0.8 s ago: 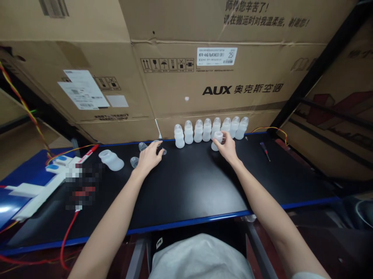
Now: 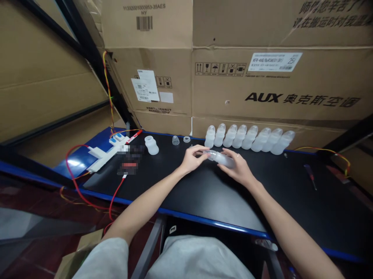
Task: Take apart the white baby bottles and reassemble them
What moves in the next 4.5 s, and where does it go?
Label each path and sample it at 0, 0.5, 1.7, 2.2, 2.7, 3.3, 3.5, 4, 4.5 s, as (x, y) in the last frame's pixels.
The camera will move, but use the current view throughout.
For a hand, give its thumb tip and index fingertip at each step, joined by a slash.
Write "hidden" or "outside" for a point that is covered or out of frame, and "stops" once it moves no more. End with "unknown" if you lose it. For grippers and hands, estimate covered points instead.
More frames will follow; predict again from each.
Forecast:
white baby bottle: (224, 160) (224, 164) (221, 163) (230, 154) (240, 147) stops
clear dome bottle cap: (210, 155) (211, 158) (204, 153) (246, 148) (243, 138) stops
white screw ring: (186, 139) (186, 139) (186, 139) (186, 139) (186, 139) (186, 139) (186, 139) (192, 144) (214, 160)
clear silicone nipple: (192, 147) (192, 147) (192, 147) (192, 147) (191, 148) (204, 160) (204, 160) (210, 157) (216, 160)
left hand: (210, 153)/(209, 149) (214, 161)/(214, 154) (213, 155)/(210, 149) (191, 146)/(189, 144) (192, 148)/(194, 147) (199, 150)/(198, 149) (186, 142)/(185, 136) (194, 146)/(193, 147) (216, 165)/(217, 156)
right hand: (220, 164)/(223, 149) (218, 167)/(221, 153) (223, 156)/(216, 168) (224, 158)/(224, 155) (234, 154)/(241, 152) (217, 162)/(215, 155) (209, 169)/(205, 159) (211, 163)/(208, 160) (218, 161)/(220, 159)

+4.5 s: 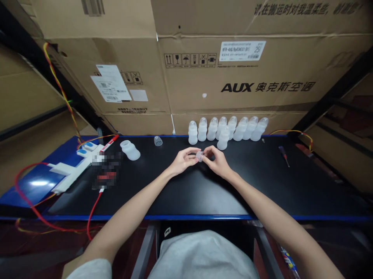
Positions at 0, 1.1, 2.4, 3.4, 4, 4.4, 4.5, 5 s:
white baby bottle: (130, 150) hidden (195, 163) (199, 162) (205, 146) (209, 150) (209, 154) (206, 155)
clear dome bottle cap: (158, 141) (158, 141) (158, 141) (158, 141) (158, 141) (178, 140) (189, 145) (196, 152)
white screw ring: (199, 156) (207, 155) (199, 161) (201, 162) (216, 144) hidden hidden hidden
clear silicone nipple: (200, 156) (206, 154) (201, 161) hidden (221, 145) hidden hidden hidden
left hand: (200, 161)/(201, 151) (134, 137)/(111, 132) (197, 171)/(198, 151) (196, 161)/(202, 151) (164, 141)/(158, 133) (181, 141)/(177, 135) (190, 146)/(189, 139) (201, 158)/(201, 148)
right hand: (202, 156)/(204, 154) (205, 153)/(202, 146) (199, 164)/(194, 159) (198, 151)/(206, 168) (212, 145)/(216, 140) (206, 153)/(213, 136) (201, 158)/(207, 138) (196, 164)/(203, 139)

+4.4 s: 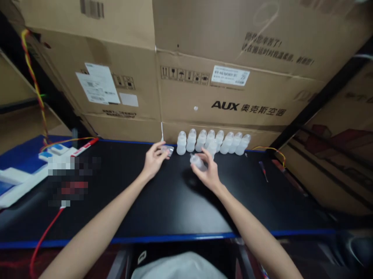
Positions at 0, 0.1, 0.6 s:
clear dome bottle cap: (167, 150) (179, 155) (186, 165)
left hand: (171, 151)/(167, 145) (180, 157)/(179, 150) (189, 171)/(190, 159)
right hand: (195, 165)/(203, 148) (190, 170)/(197, 150) (185, 176)/(193, 151)

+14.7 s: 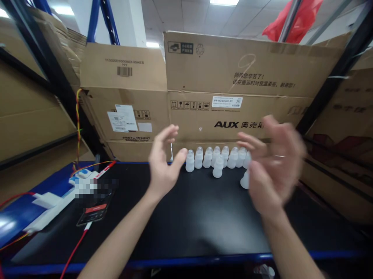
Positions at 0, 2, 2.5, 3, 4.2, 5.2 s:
white baby bottle: (190, 161) (190, 161) (189, 176) (186, 180) (185, 184) (172, 170)
clear dome bottle cap: (190, 153) (190, 153) (191, 168) (198, 165) hidden hidden
white screw ring: hidden hidden hidden (194, 171) (195, 181) (185, 168)

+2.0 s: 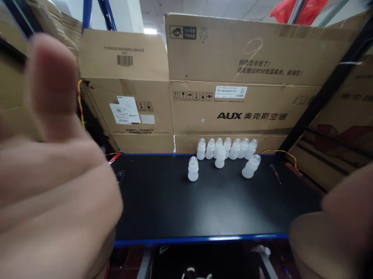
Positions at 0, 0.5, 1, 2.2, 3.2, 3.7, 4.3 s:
white baby bottle: (193, 170) (192, 167) (189, 170) (188, 174) (174, 161) (177, 162) (163, 156)
clear dome bottle cap: (193, 161) (194, 159) (202, 156) hidden hidden (191, 165) (191, 165)
white screw ring: hidden hidden (197, 161) (198, 170) (188, 159) (184, 154) (187, 149)
clear silicone nipple: hidden hidden hidden (203, 169) hidden hidden (181, 159)

